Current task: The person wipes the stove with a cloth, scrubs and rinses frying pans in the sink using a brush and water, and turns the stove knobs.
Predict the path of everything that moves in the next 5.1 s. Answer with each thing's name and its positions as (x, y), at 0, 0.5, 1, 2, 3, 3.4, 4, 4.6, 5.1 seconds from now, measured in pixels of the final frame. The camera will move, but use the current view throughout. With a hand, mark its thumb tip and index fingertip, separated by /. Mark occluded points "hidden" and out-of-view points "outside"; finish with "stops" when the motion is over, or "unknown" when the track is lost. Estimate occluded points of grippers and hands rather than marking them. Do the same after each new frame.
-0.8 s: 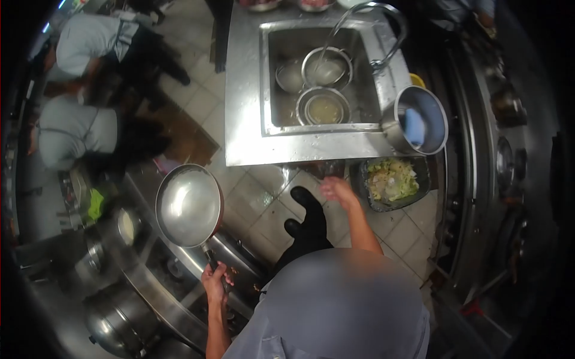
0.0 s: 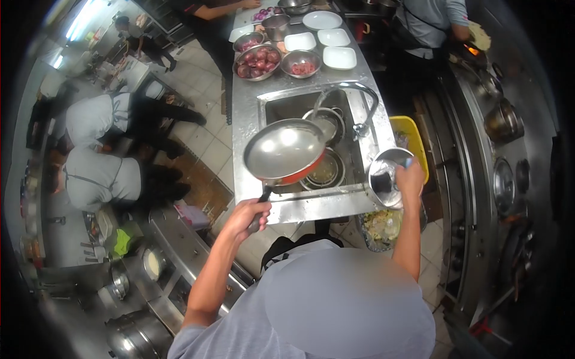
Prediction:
orange frying pan with black handle: (285, 152) (330, 112) (302, 117) (318, 123) (303, 124) (298, 110) (277, 109) (251, 111) (222, 139)
blue sponge: (408, 163) (319, 111) (344, 131) (391, 177) (392, 185) stops
left hand: (273, 203)/(269, 207) (312, 117)/(316, 122) (323, 96)/(330, 95) (311, 153)/(307, 156) (276, 184)/(271, 177) (274, 172)/(267, 168) (257, 174)/(251, 168) (252, 185)/(244, 186) (215, 218)/(207, 214)
right hand: (400, 166)/(408, 161) (316, 111)/(318, 107) (327, 92)/(328, 93) (387, 169)/(394, 167) (285, 147)/(282, 148) (296, 160)/(299, 149) (336, 148)/(355, 133) (330, 140)/(347, 135) (262, 199)/(262, 195)

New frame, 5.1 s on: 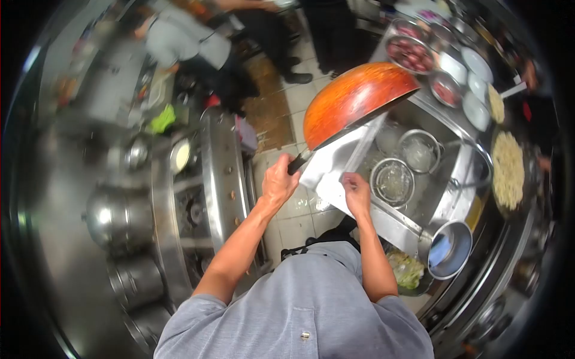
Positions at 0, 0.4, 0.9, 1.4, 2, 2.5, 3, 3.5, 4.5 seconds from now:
orange frying pan with black handle: (359, 103) (232, 147) (275, 215) (263, 238) hidden hidden (267, 254) (266, 256) hidden
left hand: (294, 168)/(289, 159) (237, 245)/(217, 231) (273, 328)/(269, 328) (316, 337)/(316, 338) (335, 338)/(336, 339) (363, 339)/(362, 340) (340, 347)/(341, 347) (327, 345)/(330, 346) (333, 342)/(333, 344)
right hand: (346, 180)/(347, 176) (239, 207)/(245, 205) (295, 230)/(300, 230) (290, 236)/(291, 232) (257, 241)/(255, 240) (264, 246)/(263, 246) (271, 257)/(274, 251) (260, 234)/(259, 229) (322, 224)/(323, 223)

